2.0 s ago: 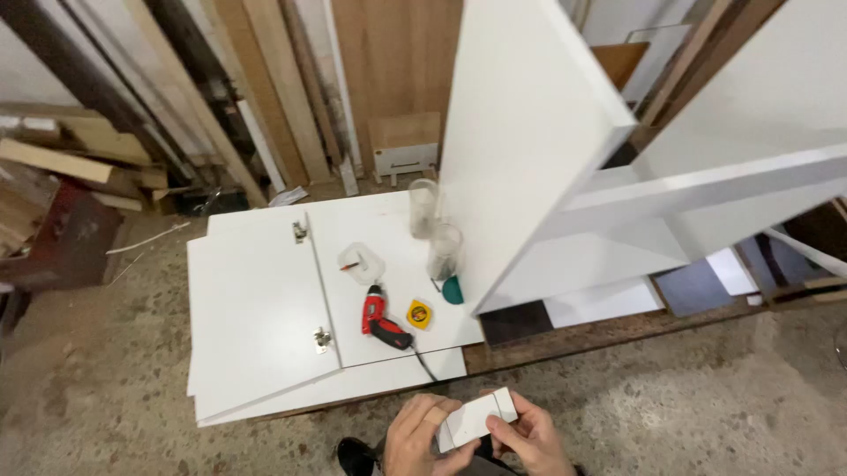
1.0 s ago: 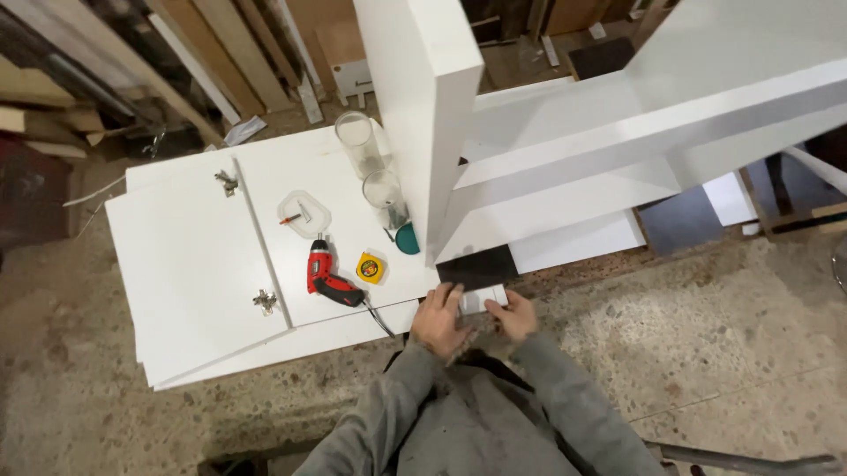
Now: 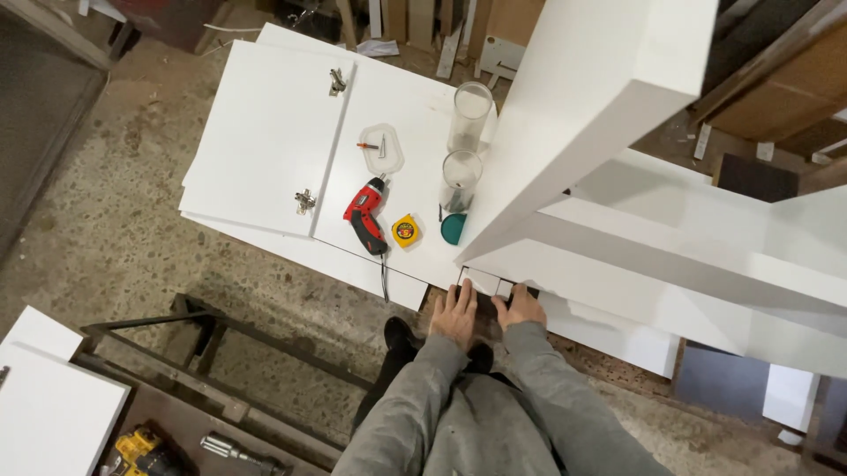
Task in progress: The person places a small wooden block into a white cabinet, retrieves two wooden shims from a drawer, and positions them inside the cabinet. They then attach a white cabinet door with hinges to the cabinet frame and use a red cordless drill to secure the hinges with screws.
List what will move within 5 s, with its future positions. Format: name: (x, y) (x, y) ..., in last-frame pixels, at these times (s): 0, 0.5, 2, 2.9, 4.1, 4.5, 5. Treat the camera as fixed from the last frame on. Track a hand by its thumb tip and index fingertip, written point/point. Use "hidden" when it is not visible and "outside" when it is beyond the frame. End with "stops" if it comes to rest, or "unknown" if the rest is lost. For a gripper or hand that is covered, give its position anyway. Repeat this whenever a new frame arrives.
small white wooden block: (487, 284) (488, 286) (399, 370) outside outside outside outside
left hand: (467, 326)/(472, 287) (469, 320)/(467, 286) (374, 374)/(372, 368) outside outside outside outside
right hand: (494, 298)/(517, 288) (498, 301)/(519, 294) (415, 365)/(427, 358) outside outside outside outside

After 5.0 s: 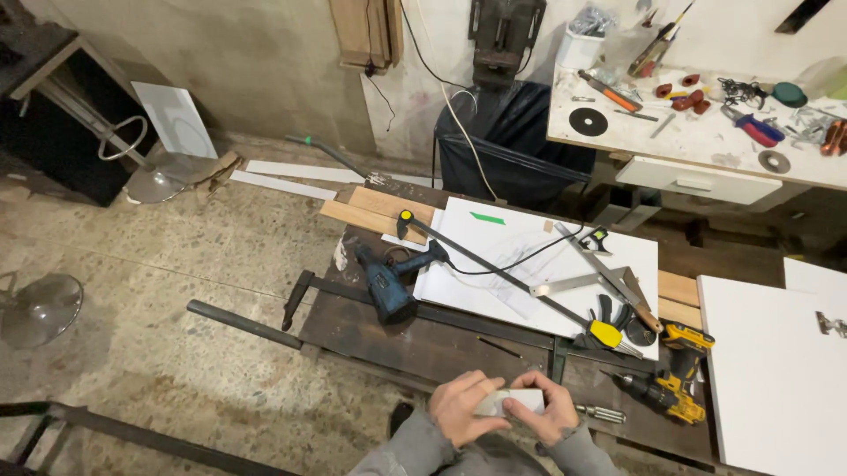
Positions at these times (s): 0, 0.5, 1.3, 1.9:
small white wooden block: (511, 402) (489, 379) (570, 426) outside
left hand: (505, 425)/(498, 380) (475, 375)/(475, 365) (554, 419)/(556, 393) outside
right hand: (507, 403)/(515, 392) (496, 383)/(500, 372) (572, 429)/(575, 421) outside

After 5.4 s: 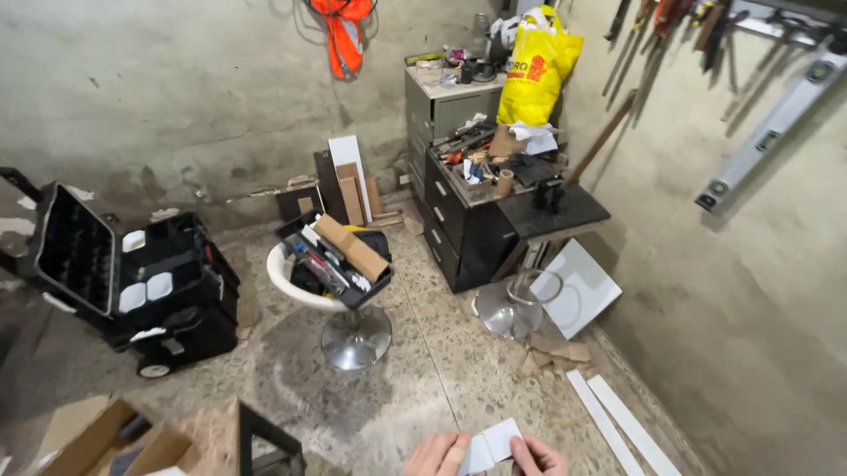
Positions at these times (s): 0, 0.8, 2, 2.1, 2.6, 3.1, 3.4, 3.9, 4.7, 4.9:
small white wooden block: (490, 447) (480, 253) (518, 191) (518, 189) (527, 193) (527, 199) stops
left hand: (469, 462)/(465, 434) (460, 241)/(460, 219) (480, 187)/(478, 179) (480, 181)/(476, 176) (490, 179)/(489, 181) (502, 192)/(501, 180) (497, 191)/(493, 184) (490, 175)/(486, 172) stops
right hand: (509, 436)/(505, 437) (485, 278)/(492, 266) (521, 190)/(526, 190) (522, 188)/(527, 189) (530, 193)/(533, 196) (531, 197)/(532, 200) stops

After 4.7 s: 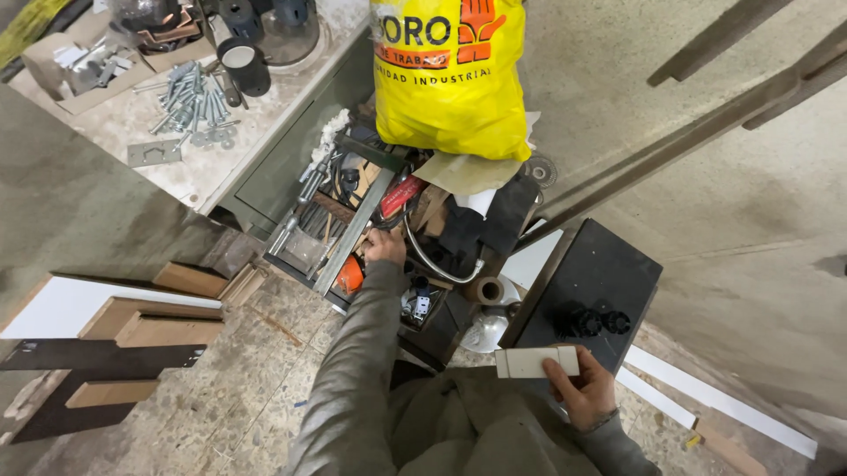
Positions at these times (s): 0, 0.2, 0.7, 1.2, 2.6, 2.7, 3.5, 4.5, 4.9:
small white wooden block: (537, 362) (538, 362) (528, 369) (565, 397) hidden hidden hidden hidden hidden
thin wooden shims: (371, 241) (374, 242) (383, 254) (415, 343) outside outside outside hidden hidden
left hand: (394, 237)/(389, 232) (394, 239)/(387, 232) (391, 276)/(388, 272) (389, 373)/(398, 367) outside outside outside unknown
right hand: (552, 364)/(550, 356) (550, 363)/(550, 354) (541, 371)/(539, 360) (592, 406)/(584, 385) outside outside outside unknown

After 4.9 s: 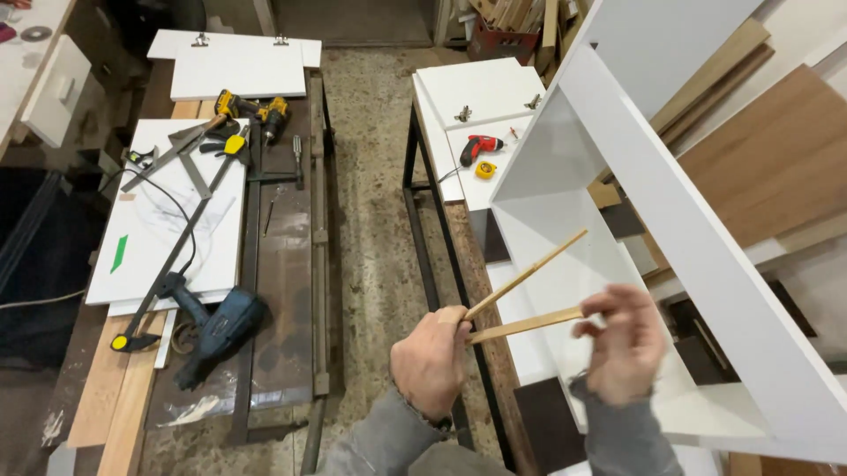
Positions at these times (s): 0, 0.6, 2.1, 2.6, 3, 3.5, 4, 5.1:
thin wooden shims: (520, 299) (525, 231) (490, 260) (497, 255) (499, 245) (498, 245) (496, 242) (498, 228)
left hand: (469, 321)/(466, 314) (470, 189)/(467, 168) (481, 223)/(490, 222) (486, 222)/(493, 221) (487, 212)/(494, 210) (486, 216)/(486, 213) (490, 214)/(478, 209) (399, 144)/(394, 147)
right hand: (611, 311)/(602, 299) (564, 222)/(554, 209) (490, 262)/(497, 271) (499, 251)/(505, 253) (504, 251)/(510, 243) (503, 240)/(507, 244) (504, 246)/(504, 246) (484, 218)/(488, 221)

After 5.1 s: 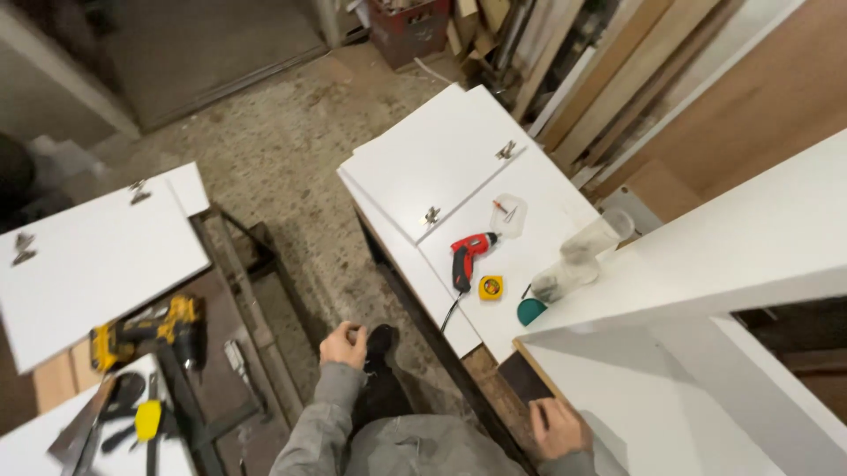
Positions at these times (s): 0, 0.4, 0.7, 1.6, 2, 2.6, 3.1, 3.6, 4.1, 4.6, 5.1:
thin wooden shims: (540, 372) hidden hidden (535, 329) stops
white cabinet door with hinges: (431, 161) (431, 150) (441, 166) (437, 133) (376, 132) (456, 317) (447, 392) outside outside outside (380, 458)
left hand: (367, 327)/(360, 328) (390, 155)/(377, 142) (412, 131)/(399, 126) (392, 79)/(390, 87) (293, 110)/(303, 122) (360, 279)/(360, 277) (374, 435)/(350, 413) outside outside outside outside
right hand: (536, 403)/(541, 403) (468, 221)/(483, 216) (455, 197)/(484, 205) (475, 178)/(486, 197) (448, 186)/(454, 189) (549, 365)/(565, 362) (571, 357)/(574, 333) (638, 416)/(596, 332) (672, 430)/(613, 342) (619, 400)/(547, 342) outside/(530, 421)

